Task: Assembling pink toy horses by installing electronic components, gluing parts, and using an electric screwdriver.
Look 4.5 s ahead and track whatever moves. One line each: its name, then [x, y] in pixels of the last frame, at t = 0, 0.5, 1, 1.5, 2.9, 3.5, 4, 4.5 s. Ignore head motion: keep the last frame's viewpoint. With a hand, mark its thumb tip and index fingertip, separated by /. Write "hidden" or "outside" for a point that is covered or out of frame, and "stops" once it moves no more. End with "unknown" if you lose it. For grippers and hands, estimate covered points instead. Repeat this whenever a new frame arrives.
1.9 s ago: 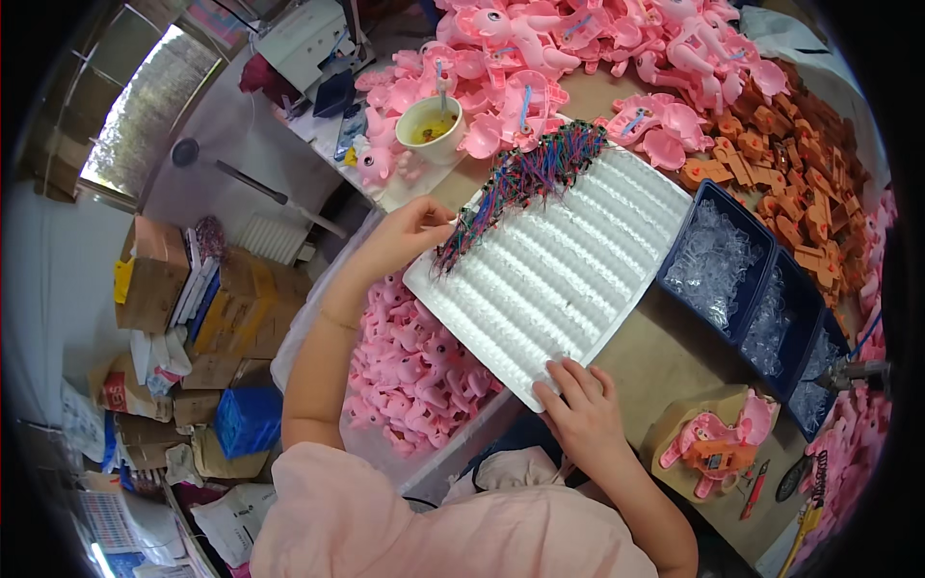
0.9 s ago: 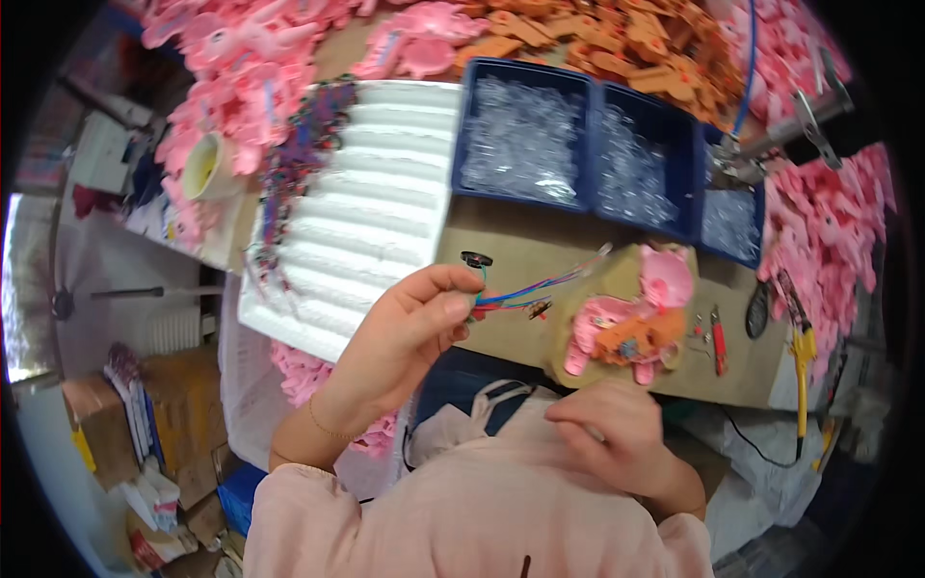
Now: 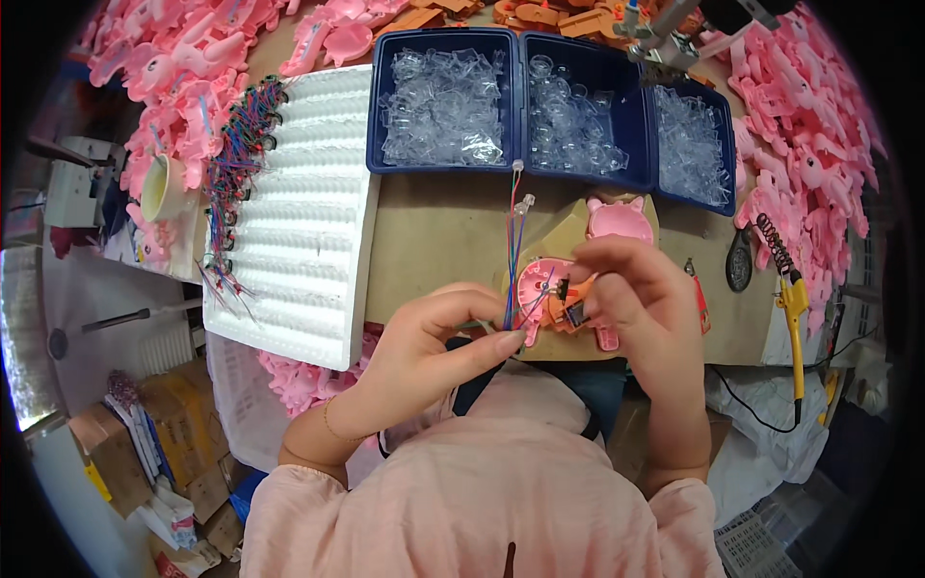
wire harness with small speaker and LEDs: [513, 301] [501, 298] [529, 296] [526, 298] [524, 282] [514, 269] [484, 274] [464, 259]
left hand: [509, 344]/[512, 328] [500, 342]/[496, 327] [506, 336]/[509, 325] [496, 317]/[496, 311] [509, 316]/[508, 302] [506, 301]/[506, 293] [477, 292]/[476, 284] [465, 284]/[461, 271]
right hand: [581, 286]/[566, 256] [596, 378]/[588, 361] [572, 289]/[574, 275] [522, 311]/[529, 305] [530, 293]/[529, 293] [528, 293]/[527, 280] [548, 283]/[545, 236] [522, 329]/[507, 300]

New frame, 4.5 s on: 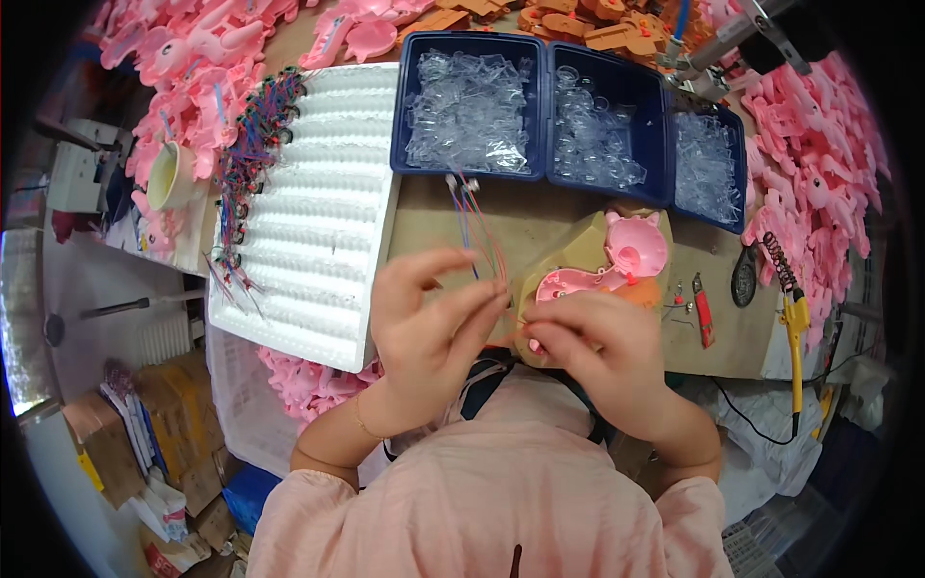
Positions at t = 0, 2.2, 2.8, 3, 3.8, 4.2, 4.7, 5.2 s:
wire harness with small speaker and LEDs: [488, 267] [547, 337] [536, 345] [536, 345] [537, 345] [538, 346] [545, 343] [548, 344]
yellow soldering gun: [795, 315] [688, 436] [615, 430] [612, 429] [610, 434] [673, 416] [656, 407] [643, 416]
left hand: [488, 292]/[485, 279] [545, 347]/[546, 340] [548, 346]/[548, 339] [550, 345]/[549, 336] [551, 347]/[551, 338] [557, 342]/[559, 335] [558, 338]/[560, 335] [564, 340]/[560, 337]
right hand: [543, 338]/[530, 310] [684, 493]/[730, 446] [593, 484]/[635, 469] [593, 486]/[634, 469] [600, 491]/[631, 473] [669, 487]/[712, 429] [638, 489]/[682, 441] [643, 475]/[643, 424]

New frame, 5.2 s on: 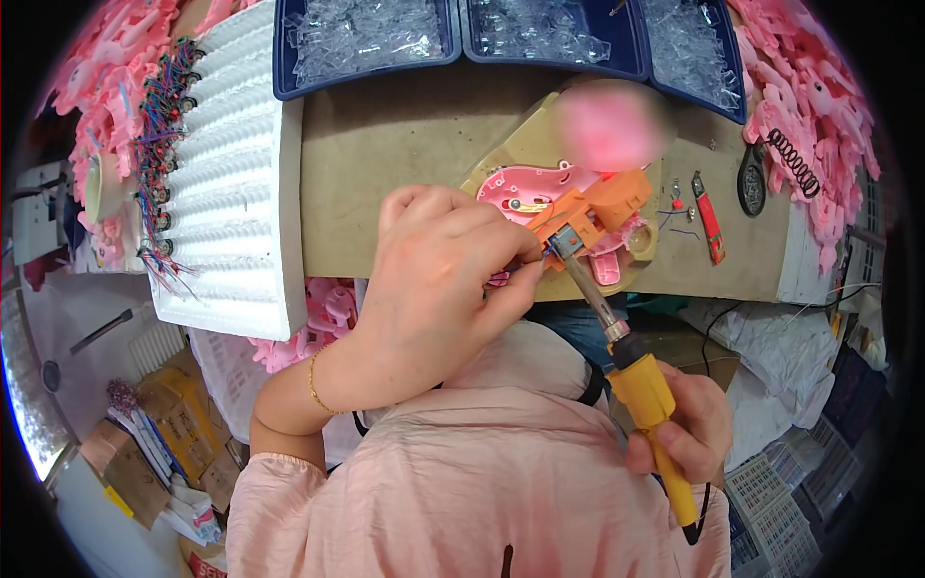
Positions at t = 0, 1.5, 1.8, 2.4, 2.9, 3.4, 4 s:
wire harness with small speaker and LEDs: [502, 275] [492, 285] [492, 284] [489, 283] [475, 257] [461, 243] [442, 223]
yellow soldering gun: [642, 390] [656, 384] [653, 384] [674, 378] [729, 344] [750, 322] [728, 329]
orange plastic gearbox: [588, 215] [588, 215] [588, 215] [588, 215] [588, 215] [564, 219] [548, 239]
left hand: [524, 267]/[516, 263] [518, 283]/[516, 272] [516, 283]/[516, 270] [513, 282]/[516, 267] [491, 299]/[521, 297] [572, 222]/[579, 196] [537, 285]/[540, 274]
right hand: [651, 436]/[647, 371] [629, 443]/[688, 404] [632, 442]/[680, 408] [640, 447]/[706, 406] [710, 411]/[759, 355] [750, 362]/[772, 325] [724, 397]/[751, 334]

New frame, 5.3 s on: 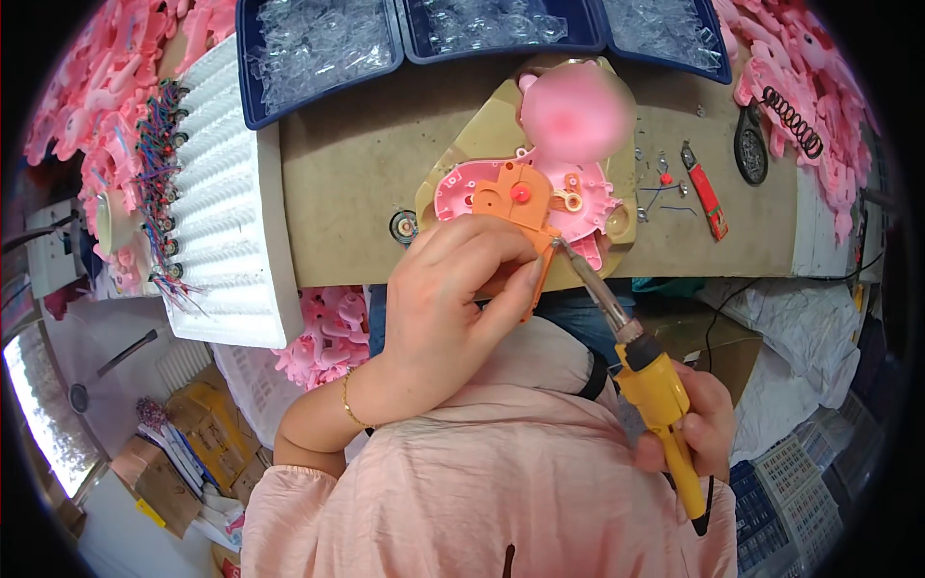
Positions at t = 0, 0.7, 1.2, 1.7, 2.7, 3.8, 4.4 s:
wire harness with small speaker and LEDs: [408, 228] [413, 221] [393, 233] [425, 291] [478, 195] [466, 219] [465, 221]
yellow soldering gun: [653, 390] [680, 370] [860, 282] [827, 190] stops
orange plastic gearbox: [520, 220] [520, 220] [520, 220] [520, 220] [558, 208] [527, 271] [527, 271]
left hand: [521, 266]/[521, 258] [531, 260]/[532, 252] [496, 275]/[490, 267] [422, 300]/[419, 274] [465, 251]/[460, 214] [447, 262]/[452, 222] [440, 277]/[450, 219]
right hand: [625, 447]/[671, 417] [643, 440]/[697, 392] [860, 310]/[875, 284] [677, 231]/[675, 213] [580, 202]/[557, 149] [499, 229]/[499, 212] [501, 226]/[498, 208]

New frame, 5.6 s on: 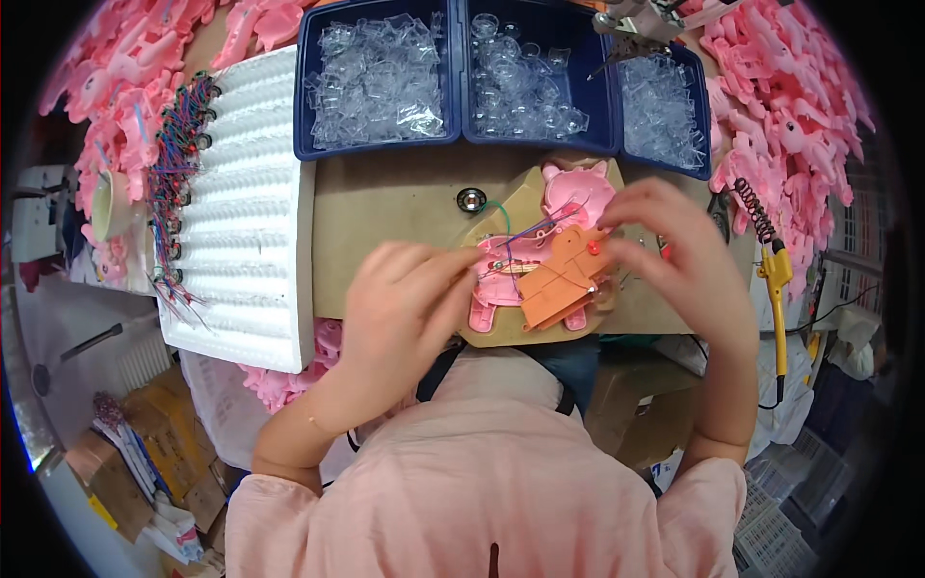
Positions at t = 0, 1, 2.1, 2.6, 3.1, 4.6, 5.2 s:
wire harness with small speaker and LEDs: [509, 246] [516, 236] [539, 222] [544, 229] [525, 218] [490, 198] [490, 198]
orange plastic gearbox: [561, 277] [525, 330] [525, 330] [525, 330] [525, 330] [557, 265] [560, 270]
left hand: [474, 289]/[483, 254] [505, 197]/[519, 199] [529, 231]/[523, 217] [532, 239]/[532, 221] [525, 229]/[524, 212] [531, 297]/[550, 248] [536, 285]/[555, 251]
right hand: [601, 253]/[600, 226] [582, 248]/[583, 231] [539, 270]/[541, 258] [551, 266]/[547, 255] [549, 314]/[554, 279] [587, 300]/[595, 250] [580, 282]/[597, 266]

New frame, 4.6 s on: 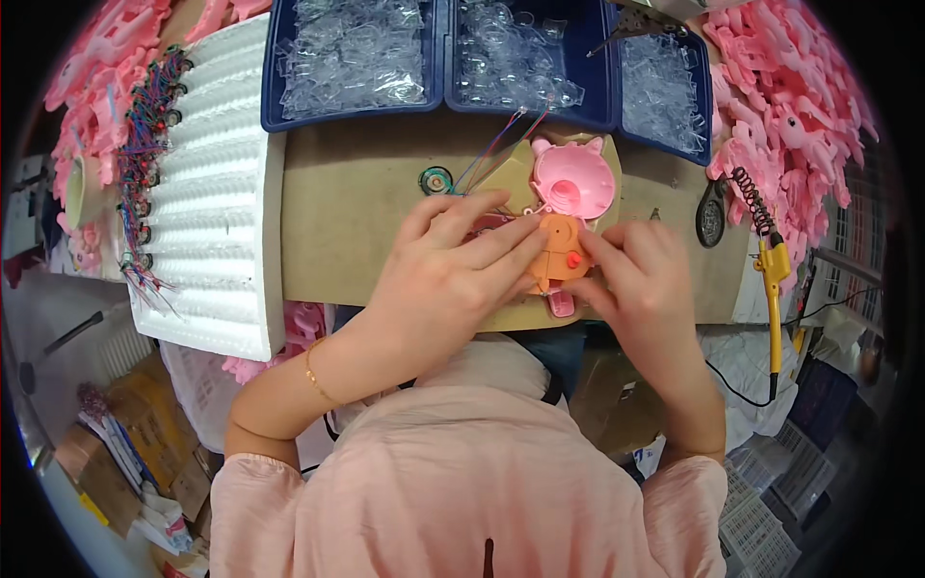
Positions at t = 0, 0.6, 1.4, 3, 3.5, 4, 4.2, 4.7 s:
wire harness with small speaker and LEDs: [474, 176] [474, 176] [473, 190] [525, 225] [530, 262] [562, 296] [576, 282] [586, 303]
left hand: [518, 284]/[540, 233] [523, 272]/[545, 235] [466, 211]/[448, 198] [508, 238]/[501, 225] [490, 305]/[513, 273] [545, 292]/[551, 268] [548, 293]/[558, 270] [562, 310]/[581, 288]
right hand: [577, 289]/[588, 236] [570, 269]/[589, 254] [505, 151]/[489, 138] [567, 276]/[569, 259] [569, 330]/[574, 305] [616, 318]/[621, 300] [606, 303]/[625, 288] [606, 309]/[610, 296]

